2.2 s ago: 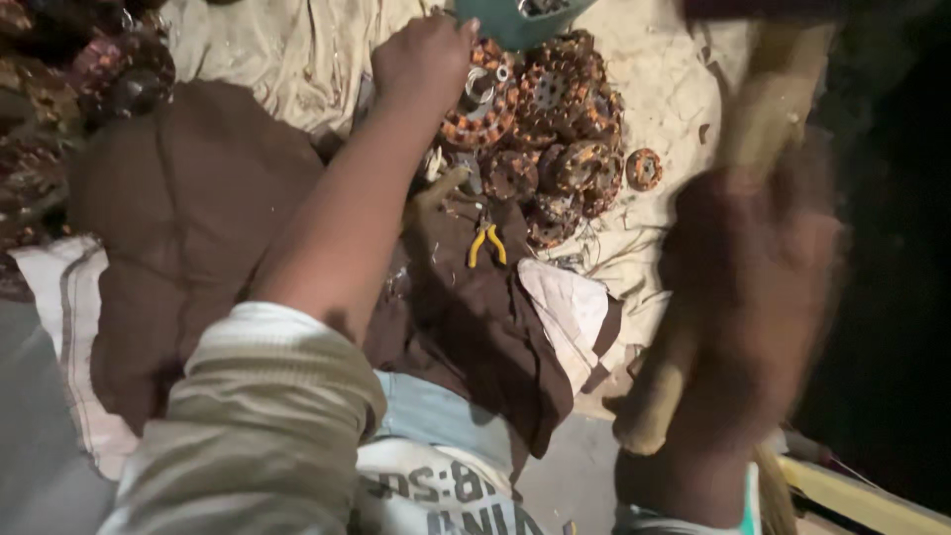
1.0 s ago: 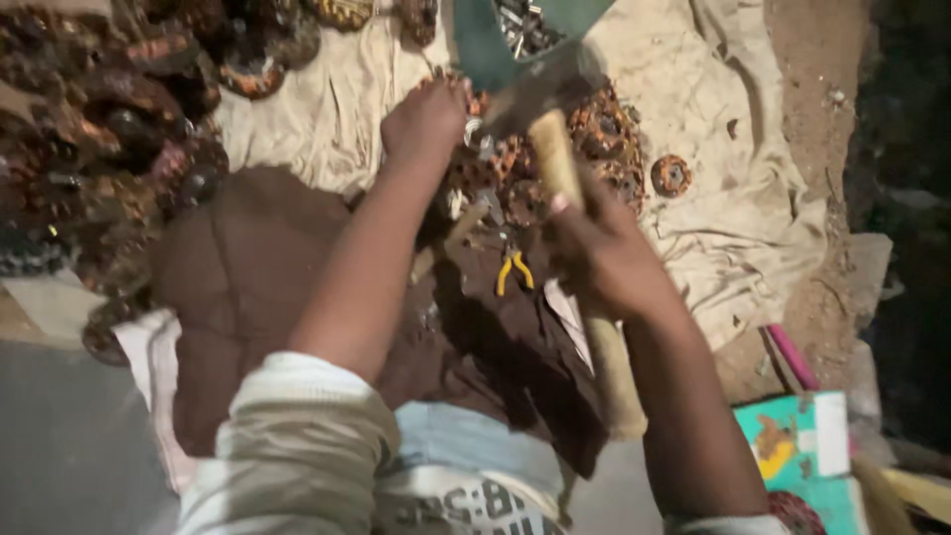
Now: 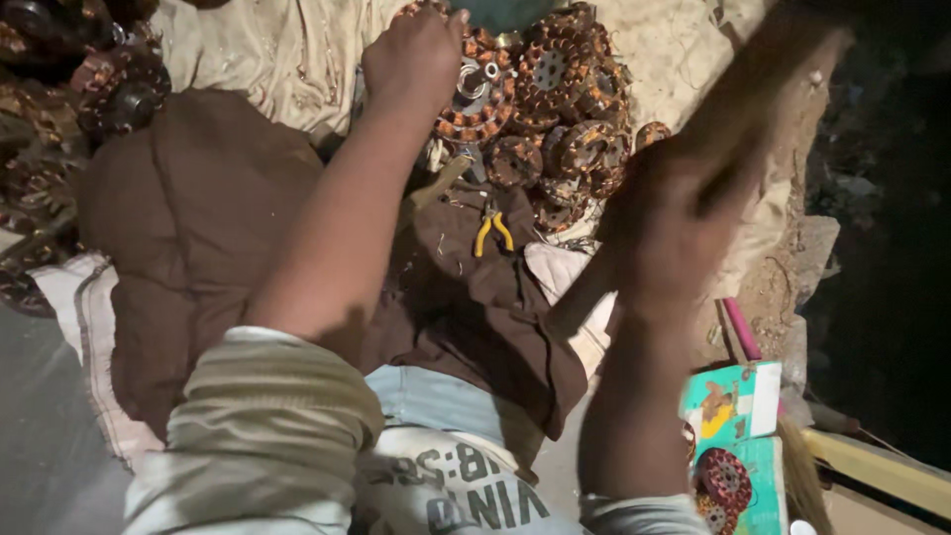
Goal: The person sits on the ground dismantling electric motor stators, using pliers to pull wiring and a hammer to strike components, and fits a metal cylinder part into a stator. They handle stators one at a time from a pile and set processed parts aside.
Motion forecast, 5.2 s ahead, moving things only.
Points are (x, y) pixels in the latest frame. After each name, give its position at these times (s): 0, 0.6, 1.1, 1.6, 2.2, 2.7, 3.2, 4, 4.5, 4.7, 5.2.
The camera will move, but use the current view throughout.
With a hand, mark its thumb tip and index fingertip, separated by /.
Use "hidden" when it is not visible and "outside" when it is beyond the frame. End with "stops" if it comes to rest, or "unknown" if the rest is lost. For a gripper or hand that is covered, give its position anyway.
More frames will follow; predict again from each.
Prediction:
large wooden-handled hammer: (721, 134) (687, 136) (686, 138) (617, 135) (596, 134) (615, 131) (679, 105) (574, 247) (507, 302) (477, 302) (463, 328)
copper-wound stator with grey core: (470, 89) (474, 93) (471, 91) (471, 94) (469, 95) (460, 87) (464, 100) (455, 110) (394, 181) (415, 188) (400, 214)
metal shaft with bearing: hidden hidden hidden hidden hidden hidden hidden hidden (393, 179) (409, 188) (423, 210)
left hand: (460, 16)/(434, 35) (458, 19)/(432, 36) (458, 18)/(435, 39) (453, 17)/(432, 40) (452, 20)/(432, 40) (444, 25)/(424, 44) (448, 33)/(427, 46) (444, 41)/(425, 53) (356, 137)/(361, 148) (375, 144)/(385, 163) (385, 197)/(403, 179)
right hand: (665, 154)/(742, 107) (642, 164)/(709, 118) (679, 160)/(731, 118) (621, 184)/(648, 135) (586, 182)/(610, 135) (523, 198)/(541, 153) (563, 169)/(613, 113) (502, 230)/(522, 190) (483, 280)/(511, 255) (468, 273)/(501, 243) (460, 254)/(447, 226)

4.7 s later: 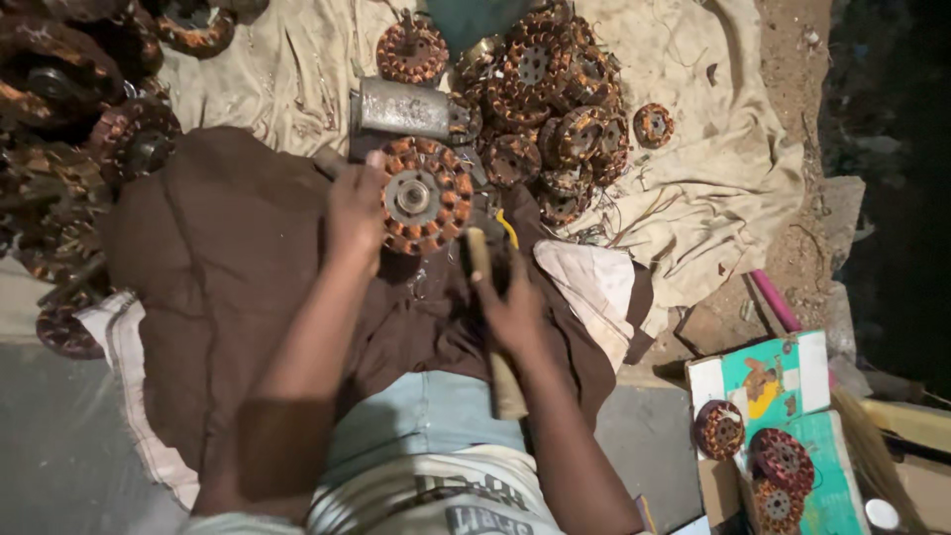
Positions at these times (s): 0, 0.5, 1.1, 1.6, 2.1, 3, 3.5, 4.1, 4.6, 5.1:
large wooden-handled hammer: (484, 282) (465, 285) stops
copper-wound stator with grey core: (419, 195) (407, 220) (449, 228) (446, 209) (451, 213) (429, 187) (435, 182) (397, 192) (489, 133) (463, 85)
metal shaft with bearing: (413, 196) (429, 216) (447, 238) (454, 222) (499, 246) (489, 248) (491, 225) (497, 271) (479, 237) (462, 237)
left hand: (374, 158)/(388, 176) (389, 205)/(406, 187) (431, 219)/(426, 206) (431, 228)/(414, 206) (434, 234)/(421, 208) (413, 207)/(395, 191) (413, 203)/(395, 184) (356, 182)/(393, 180) (466, 131)/(457, 110) (363, 220)/(339, 181)
right hand: (482, 273)/(511, 240) (471, 253)/(456, 230) (497, 236)/(455, 229) (466, 251)/(467, 235) (530, 239)/(511, 223) (523, 253)/(478, 231) (542, 248)/(495, 236) (525, 243)/(490, 243) (530, 237)/(486, 229) (499, 232)/(467, 233)

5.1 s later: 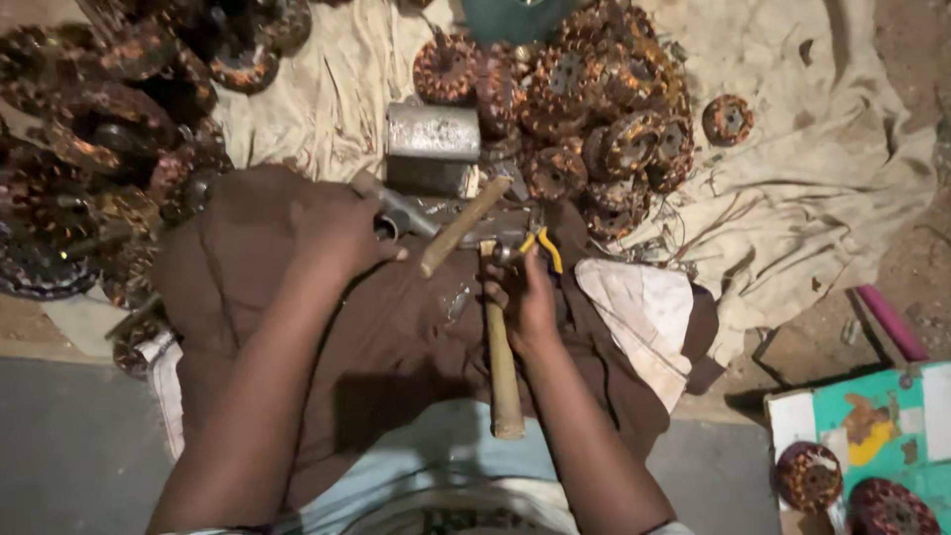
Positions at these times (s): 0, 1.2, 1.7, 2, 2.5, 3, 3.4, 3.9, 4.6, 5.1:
short hollow metal pipe: (386, 227) (386, 227) (386, 227) (386, 227) (386, 227) (386, 227) (386, 227) (398, 230) (452, 113) (453, 112)
metal shaft with bearing: (502, 256) (509, 253) (538, 290) (643, 86) hidden hidden hidden hidden hidden hidden
left hand: (398, 243)/(376, 204) (377, 232)/(388, 245) (438, 254)/(446, 255) (431, 236)/(436, 247) (443, 243)/(449, 252) (446, 241)/(450, 254) (349, 224)/(386, 226) (318, 238)/(364, 217) (394, 222)/(392, 220) (405, 218)/(402, 210)
right hand: (540, 251)/(508, 251) (501, 310)/(513, 249) (518, 302)/(553, 283) (620, 96)/(641, 86) (510, 244)/(513, 230) outside (439, 224)/(451, 203) (422, 239)/(426, 215) (481, 104)/(479, 85) (509, 157)/(525, 122)

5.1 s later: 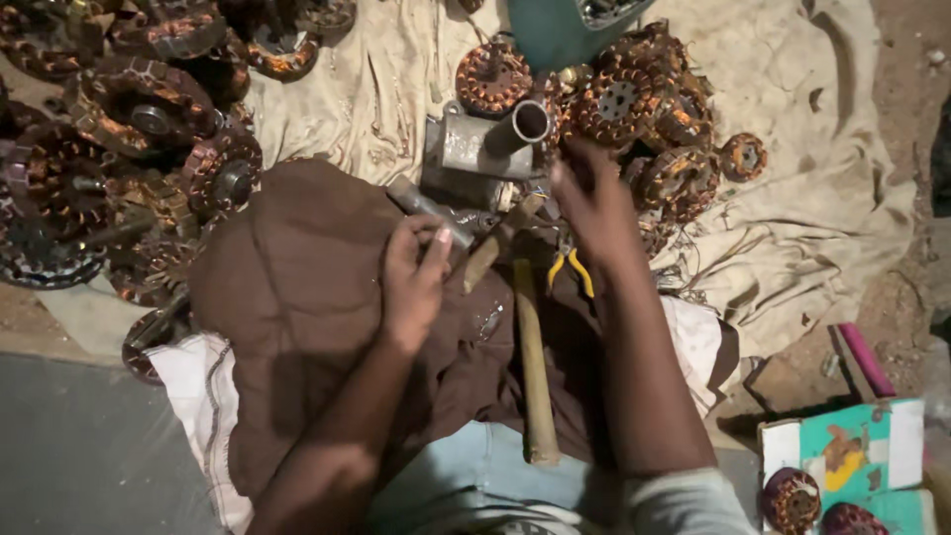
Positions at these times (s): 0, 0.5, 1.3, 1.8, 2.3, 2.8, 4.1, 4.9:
copper-wound stator with white core: hidden hidden hidden (357, 144) (529, 366) (535, 356) (456, 311) (449, 299)
left hand: (448, 231)/(443, 222) (233, 167)/(168, 142) (206, 183)/(185, 178) (295, 164)/(318, 152) (514, 312)/(533, 312) (501, 268)/(536, 297) (434, 258)/(493, 268) (447, 242)/(484, 268)
right hand: (558, 180)/(575, 145) (599, 352)/(629, 316) (606, 334)/(617, 320) (600, 332)/(610, 318) (549, 392)/(579, 347) (555, 360)/(574, 341) (488, 398)/(518, 327) (469, 395)/(497, 312)

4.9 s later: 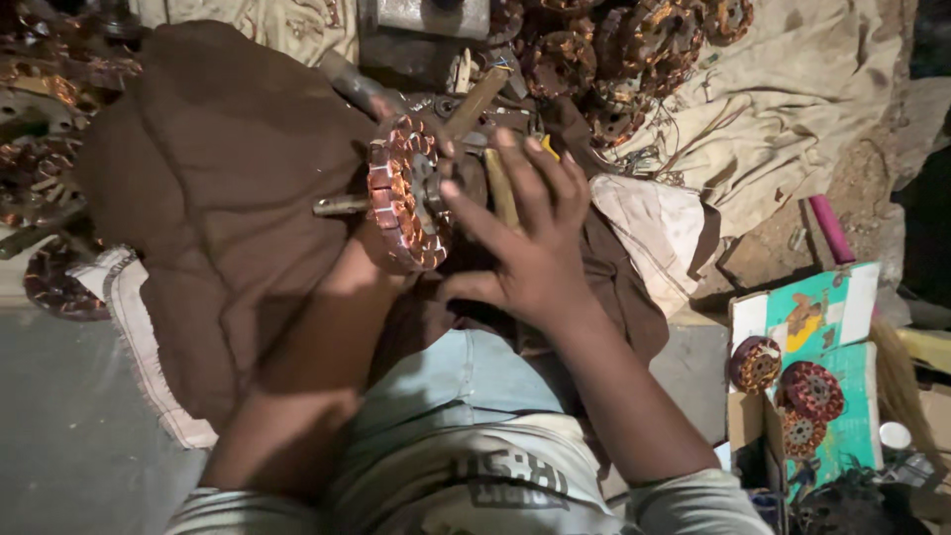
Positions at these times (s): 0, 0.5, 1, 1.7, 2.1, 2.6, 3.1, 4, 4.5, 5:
large wooden-handled hammer: (504, 201) (504, 201) (504, 201) (504, 201) (516, 221) (669, 204) outside outside (743, 47) outside
copper-wound stator with white core: (409, 196) (427, 140) outside outside outside outside outside stops
left hand: (397, 129)/(444, 157) (357, 84)/(406, 98) outside outside outside outside outside outside outside outside
right hand: (438, 290)/(460, 196) (503, 202)/(528, 164) (476, 185)/(507, 150) (462, 192)/(499, 176) (469, 198)/(494, 142) (597, 179)/(588, 128) outside outside (668, 36)/outside outside

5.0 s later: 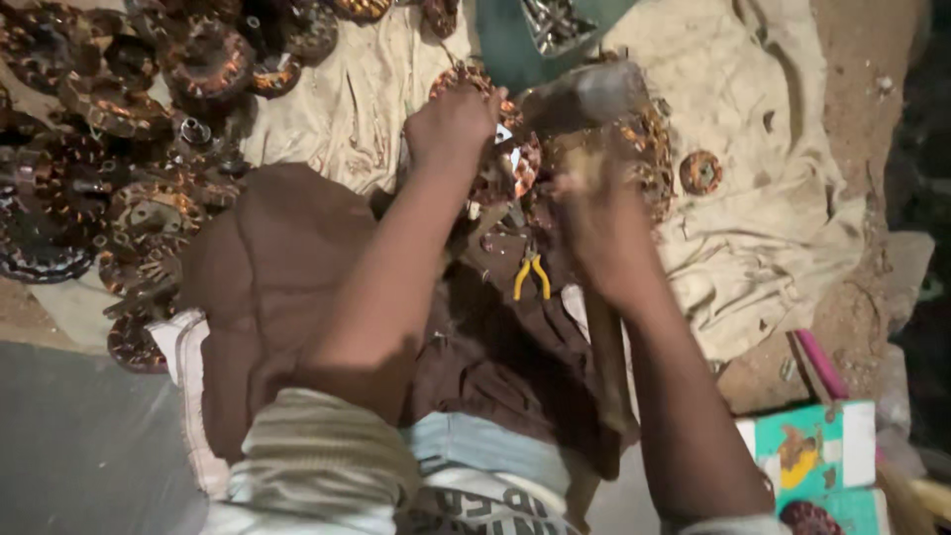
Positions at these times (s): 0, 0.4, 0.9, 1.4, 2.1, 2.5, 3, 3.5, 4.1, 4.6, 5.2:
large wooden-handled hammer: (591, 215) (710, 186) (651, 217) (587, 246) (641, 203) (550, 246) (535, 357) (542, 372) (554, 372) (513, 360) (563, 339)
copper-wound stator with white core: (498, 152) (492, 157) (484, 157) (488, 158) (488, 158) (488, 162) (453, 210) (448, 214) (433, 230) (456, 242) (459, 237)
left hand: (499, 92)/(467, 114) (492, 91)/(470, 112) (475, 100)/(460, 119) (469, 104)/(449, 124) (470, 106)/(450, 125) (471, 112)/(458, 123) (422, 188)/(428, 187) (433, 202)/(424, 202) (341, 207)/(416, 206) (414, 215)/(403, 153) (436, 216)/(441, 184)
right hand: (568, 174)/(613, 112) (703, 176)/(782, 101) (644, 204)/(692, 135) (573, 206)/(603, 155) (633, 200)/(693, 137) (538, 228)/(580, 175) (513, 343)/(536, 310) (525, 341)/(535, 314) (539, 361)/(550, 325) (496, 345)/(500, 305) (555, 333)/(558, 299)

